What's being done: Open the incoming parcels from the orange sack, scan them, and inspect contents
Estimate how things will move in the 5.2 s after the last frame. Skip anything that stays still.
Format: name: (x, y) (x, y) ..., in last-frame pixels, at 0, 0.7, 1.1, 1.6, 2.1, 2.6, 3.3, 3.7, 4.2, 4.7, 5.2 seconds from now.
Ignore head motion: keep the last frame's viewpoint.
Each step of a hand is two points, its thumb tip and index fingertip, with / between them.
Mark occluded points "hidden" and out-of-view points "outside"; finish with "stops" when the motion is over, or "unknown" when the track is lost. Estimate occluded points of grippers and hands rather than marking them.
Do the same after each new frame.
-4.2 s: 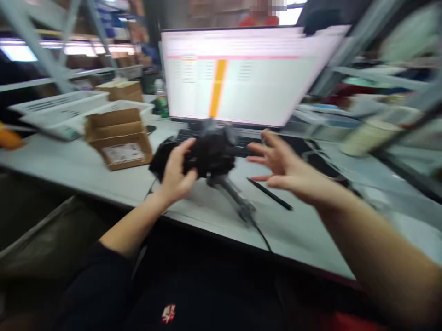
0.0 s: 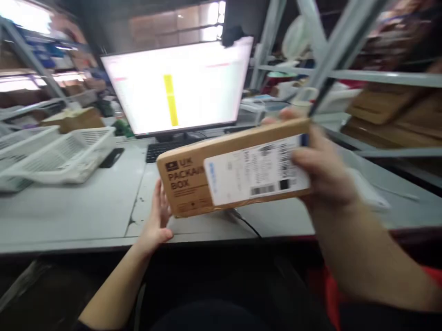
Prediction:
grey barcode scanner: (213, 196) (204, 187) (194, 187) (209, 186) stops
long UK Packaging cardboard box: (235, 169) (119, 181) (123, 186) (115, 195) (113, 195) (116, 194) (126, 201) (137, 200) (125, 204) (126, 205) (128, 203)
black utility knife: (231, 178) (231, 178) (231, 178) (231, 178) (231, 178) (231, 178) (219, 173) (181, 189) (169, 221) (177, 218) (194, 204)
left hand: (164, 233)/(159, 183) (90, 200)/(75, 186) (94, 201)/(80, 188) (94, 211)/(78, 200) (96, 210)/(83, 199) (94, 211)/(77, 202) (123, 235)/(78, 214) (100, 222)/(74, 204) (135, 226)/(130, 196) (137, 227)/(132, 194) (144, 226)/(137, 194)
right hand: (287, 151)/(278, 116) (202, 194)/(195, 180) (204, 206)/(189, 171) (206, 174)/(202, 174) (214, 156)/(212, 152) (213, 154)/(211, 149) (209, 173)/(206, 169) (173, 189)/(169, 184) (169, 220)/(152, 214) (167, 220)/(149, 217) (185, 205)/(171, 199)

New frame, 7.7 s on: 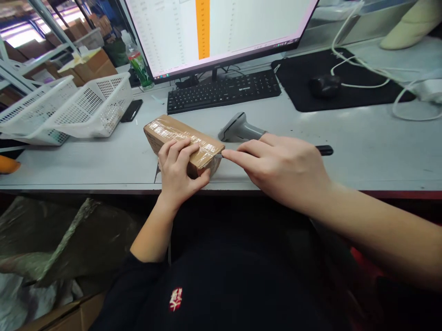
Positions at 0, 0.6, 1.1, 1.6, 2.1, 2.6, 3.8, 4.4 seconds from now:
long UK Packaging cardboard box: (184, 144) (182, 150) (182, 148) (181, 142) (175, 145) (174, 150) (184, 152) (180, 156)
black utility knife: (280, 152) (301, 149) (274, 162) (265, 143) (194, 111) (194, 128) hidden (317, 124)
left hand: (204, 170)/(198, 149) (199, 172)/(195, 153) (201, 173)/(193, 153) (168, 170)/(169, 155) (162, 166)/(160, 151) (168, 174)/(169, 159) (177, 149)/(176, 133) (167, 133)/(174, 121)
right hand: (244, 157)/(226, 156) (255, 149)/(236, 147) (239, 161)/(221, 155) (247, 145)/(234, 138) (198, 117)/(194, 119) (179, 145)/(178, 152) (245, 116)/(239, 112) (184, 141)/(179, 134)

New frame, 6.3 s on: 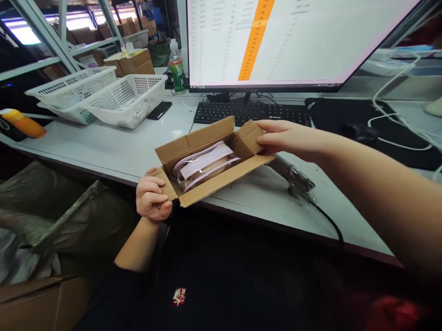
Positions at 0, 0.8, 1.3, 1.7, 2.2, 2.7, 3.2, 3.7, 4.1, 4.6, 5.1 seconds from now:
long UK Packaging cardboard box: (211, 164) (192, 165) (181, 165) (152, 153) (114, 136) stops
clear pink-trimmed pouch with beige pads: (205, 165) (199, 169) (216, 155) (231, 143) (204, 157) (193, 157) (210, 152) (203, 171) (204, 177) (206, 182) (205, 187)
right hand: (251, 140)/(234, 136) (217, 167)/(191, 154) unknown

